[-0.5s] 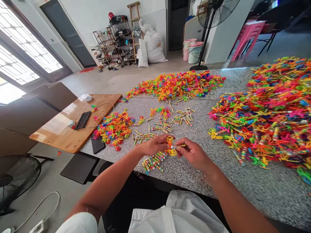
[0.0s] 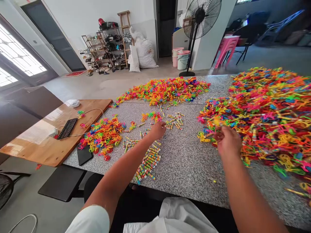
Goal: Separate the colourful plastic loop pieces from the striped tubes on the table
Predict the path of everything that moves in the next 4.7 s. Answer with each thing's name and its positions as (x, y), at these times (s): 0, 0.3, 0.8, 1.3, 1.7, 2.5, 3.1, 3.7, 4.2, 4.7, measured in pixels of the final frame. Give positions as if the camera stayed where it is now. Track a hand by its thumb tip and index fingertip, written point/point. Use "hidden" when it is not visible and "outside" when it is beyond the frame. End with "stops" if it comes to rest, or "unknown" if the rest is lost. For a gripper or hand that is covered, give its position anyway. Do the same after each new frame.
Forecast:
pink and yellow plastic loop toy: hidden hidden (145, 116) (149, 133) (158, 137) (162, 137) (162, 137) (163, 137) (164, 139) (210, 121)
striped candy tube: hidden hidden (173, 130) (167, 134) (162, 140) (165, 142) (168, 142) (167, 141) (169, 144) hidden
left hand: (165, 127)/(166, 124) (158, 120)/(160, 115) (149, 120)/(148, 115) (148, 132)/(147, 132) (157, 136)/(158, 138) (160, 140)/(161, 142) (160, 139)/(161, 141) (161, 140)/(164, 143) (164, 140)/(164, 145) (149, 123)/(148, 121)
right hand: (221, 127)/(221, 128) (189, 128)/(187, 126) (174, 133)/(174, 131) (166, 139)/(165, 144) (163, 142)/(165, 141) (167, 143)/(167, 142) (167, 142)/(167, 142) (169, 142)/(169, 142) (168, 145)/(169, 144) (213, 123)/(213, 125)

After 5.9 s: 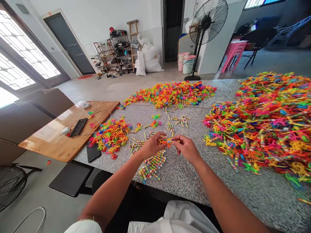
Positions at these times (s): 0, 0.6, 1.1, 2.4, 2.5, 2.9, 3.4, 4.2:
orange plastic loop toy: (165, 142) (169, 149) (169, 150) hidden hidden hidden hidden hidden
striped candy tube: (173, 140) (175, 148) (174, 149) hidden hidden hidden hidden hidden
yellow and orange plastic loop toy: hidden hidden hidden hidden hidden (151, 129) (153, 126) (168, 141)
striped candy tube: hidden hidden hidden hidden (167, 138) (175, 138) (177, 143) (173, 144)
left hand: (168, 146)/(167, 136) (169, 154)/(173, 142) (170, 152)/(175, 141) unknown
right hand: (172, 141)/(172, 141) (175, 148)/(175, 148) (175, 149)/(175, 150) (166, 143)/(165, 142) (167, 143)/(167, 143) (172, 138)/(174, 139) (174, 144)/(176, 143) (176, 144)/(176, 143)

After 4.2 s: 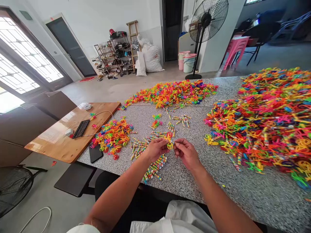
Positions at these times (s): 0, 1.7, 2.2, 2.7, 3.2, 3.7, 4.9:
red-orange plastic loop toy: hidden hidden (162, 133) (141, 123) hidden hidden hidden
striped candy tube: hidden (175, 134) (169, 136) (175, 141) (178, 144) (174, 136) (184, 152)
green and pink plastic loop toy: (156, 124) (156, 124) (156, 124) (156, 124) (157, 125) (169, 131) (177, 151)
right hand: (176, 144)/(176, 143) (174, 134)/(175, 135) (170, 138)/(170, 138) (177, 143)/(177, 143) (178, 144)/(179, 145) (175, 137)/(175, 136) (187, 151)/(185, 149)

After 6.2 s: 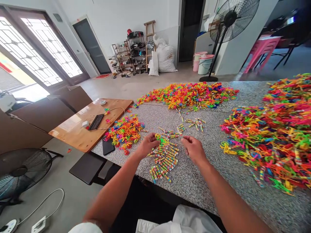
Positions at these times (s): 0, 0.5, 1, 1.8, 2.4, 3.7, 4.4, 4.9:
green and yellow plastic loop toy: (160, 138) (175, 146) (177, 147) (181, 153) (189, 155) hidden hidden hidden
striped candy tube: (184, 138) (185, 148) (183, 150) (188, 156) (194, 156) hidden hidden hidden
left hand: (161, 141)/(158, 139) (175, 146)/(174, 144) (177, 147)/(176, 143) (181, 154)/(181, 153) (189, 154)/(187, 151) (127, 160)/(128, 157) unknown
right hand: (180, 140)/(181, 141) (180, 149)/(181, 149) (183, 152)/(179, 149) (186, 158)/(181, 157) (194, 157)/(187, 154) unknown

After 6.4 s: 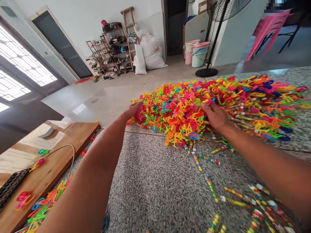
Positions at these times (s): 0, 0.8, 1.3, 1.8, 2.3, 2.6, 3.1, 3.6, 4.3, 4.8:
bunch of colourful plastic loop pieces: (173, 115) (192, 187) outside outside (187, 227) outside hidden hidden hidden hidden
left hand: (143, 102)/(142, 104) (180, 148)/(181, 137) unknown

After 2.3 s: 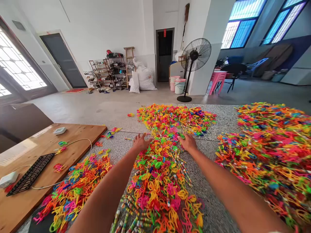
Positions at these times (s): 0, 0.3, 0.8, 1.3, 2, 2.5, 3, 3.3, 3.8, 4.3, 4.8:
bunch of colourful plastic loop pieces: (160, 178) (159, 180) (165, 200) (167, 212) stops
left hand: (153, 138)/(146, 134) (161, 142)/(160, 139) (144, 189)/(146, 177) outside/(161, 229) outside outside outside outside (191, 227)/(187, 227) outside outside
right hand: (179, 137)/(182, 134) (165, 140)/(165, 138) (182, 180)/(176, 170) outside outside outside outside outside outside outside outside

